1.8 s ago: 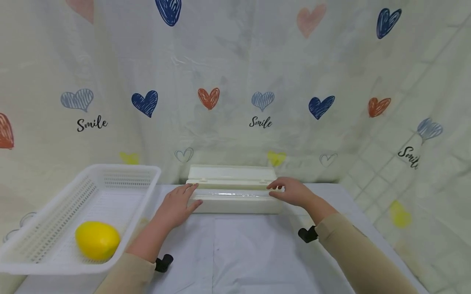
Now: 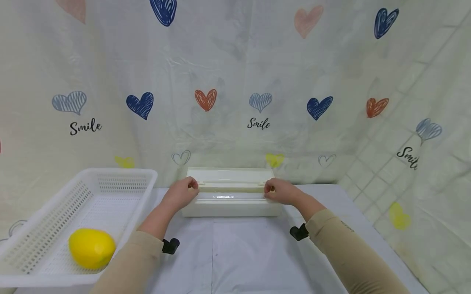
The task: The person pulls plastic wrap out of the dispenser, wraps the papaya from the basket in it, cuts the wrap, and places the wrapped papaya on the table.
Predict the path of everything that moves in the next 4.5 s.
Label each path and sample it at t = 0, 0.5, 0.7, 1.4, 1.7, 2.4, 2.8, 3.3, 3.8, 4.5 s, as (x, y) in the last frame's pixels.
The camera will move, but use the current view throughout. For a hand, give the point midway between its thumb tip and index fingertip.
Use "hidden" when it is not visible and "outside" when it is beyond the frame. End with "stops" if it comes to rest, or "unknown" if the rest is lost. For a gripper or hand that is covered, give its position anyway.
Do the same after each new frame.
clear plastic wrap sheet: (232, 196) (231, 193) (232, 192) (233, 190) (233, 189) (233, 184) (234, 182) (234, 178) (234, 174) (236, 169)
left hand: (202, 189) (205, 187) (206, 187) (204, 183) (204, 180) (204, 171) (203, 166) (202, 159) (202, 149) (202, 138)
right hand: (272, 196) (270, 190) (271, 190) (274, 185) (275, 182) (278, 174) (280, 169) (281, 160) (284, 152) (288, 141)

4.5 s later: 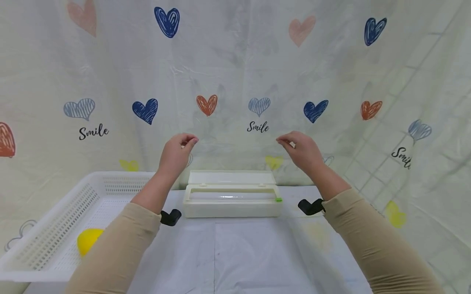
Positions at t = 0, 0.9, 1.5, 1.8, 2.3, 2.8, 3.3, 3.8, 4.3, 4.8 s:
clear plastic wrap sheet: (235, 169) (236, 169) (236, 195) (236, 224) (237, 247) (234, 251) stops
left hand: (203, 140) (200, 139) (193, 194) (197, 244) (197, 288) (195, 292) (199, 284) (186, 268) (128, 237) (102, 241)
right hand: (285, 143) (291, 141) (299, 198) (298, 244) (293, 290) (285, 291) (283, 285) (283, 270) (280, 221) (284, 199)

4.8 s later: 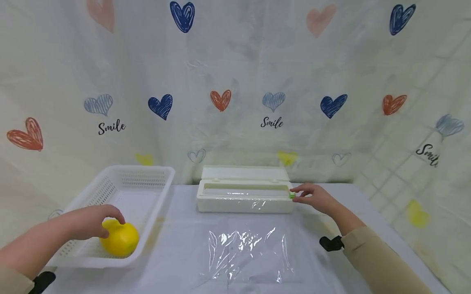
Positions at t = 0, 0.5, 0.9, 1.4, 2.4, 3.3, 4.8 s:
yellow papaya: (120, 238) (125, 229) (127, 226) (125, 227) (169, 190) (250, 223) (249, 230)
left hand: (121, 233) (131, 232) (135, 229) (134, 227) (173, 189) (254, 223) (254, 228)

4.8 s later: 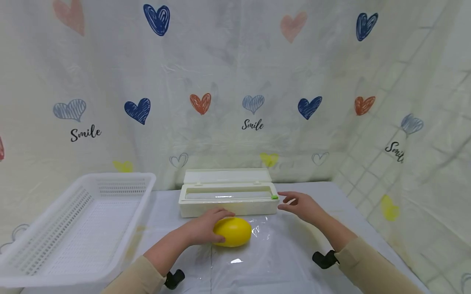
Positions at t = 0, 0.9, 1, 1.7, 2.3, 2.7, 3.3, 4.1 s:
yellow papaya: (230, 232) (229, 232) (229, 232) (229, 232) (229, 232) (229, 226) (228, 220) (228, 221)
clear plastic wrap sheet: (233, 252) (233, 252) (233, 252) (232, 250) (232, 241) (233, 227) (232, 218) (233, 220)
left hand: (236, 230) (204, 273) (200, 278) (199, 275) (201, 259) (202, 240) (203, 219) (206, 219)
right hand: (285, 202) (275, 268) (277, 275) (279, 274) (282, 255) (279, 232) (273, 211) (270, 213)

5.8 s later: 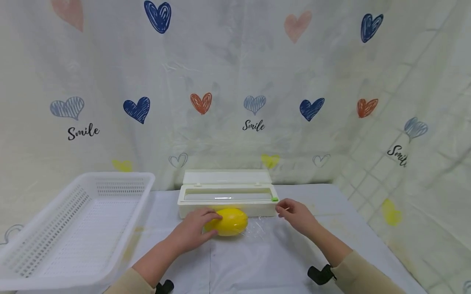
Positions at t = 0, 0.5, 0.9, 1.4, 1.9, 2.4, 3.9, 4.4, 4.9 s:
yellow papaya: (226, 222) (227, 221) (227, 222) (226, 221) (225, 221) (227, 219) (227, 210) (229, 204) (229, 202)
clear plastic wrap sheet: (235, 222) (229, 220) (229, 220) (229, 220) (228, 219) (229, 218) (229, 208) (230, 202) (230, 201)
left hand: (226, 227) (227, 227) (227, 227) (227, 226) (222, 220) (227, 226) (230, 210) (229, 209) (229, 205)
right hand: (280, 210) (244, 228) (242, 229) (241, 228) (241, 224) (243, 218) (240, 217) (240, 205) (245, 204)

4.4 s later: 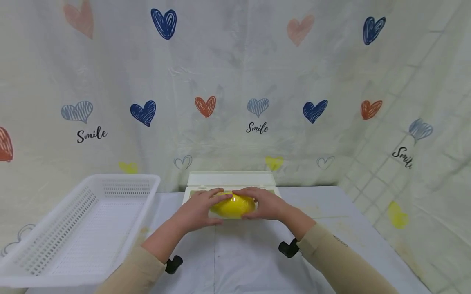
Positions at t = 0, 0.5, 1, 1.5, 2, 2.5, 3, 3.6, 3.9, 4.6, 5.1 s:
yellow papaya: (233, 205) (233, 203) (233, 196) (234, 181) (233, 171) (233, 164) (235, 158) (237, 156) (237, 181) (236, 226) (235, 224)
clear plastic wrap sheet: (233, 203) (234, 202) (233, 196) (235, 184) (234, 175) (234, 170) (235, 165) (237, 164) (237, 183) (235, 218) (235, 216)
left hand: (233, 210) (232, 206) (233, 199) (234, 183) (233, 172) (234, 165) (235, 158) (238, 156) (239, 182) (237, 225) (234, 221)
right hand: (243, 206) (249, 206) (250, 198) (251, 183) (249, 172) (250, 165) (253, 158) (256, 157) (257, 180) (256, 219) (247, 228)

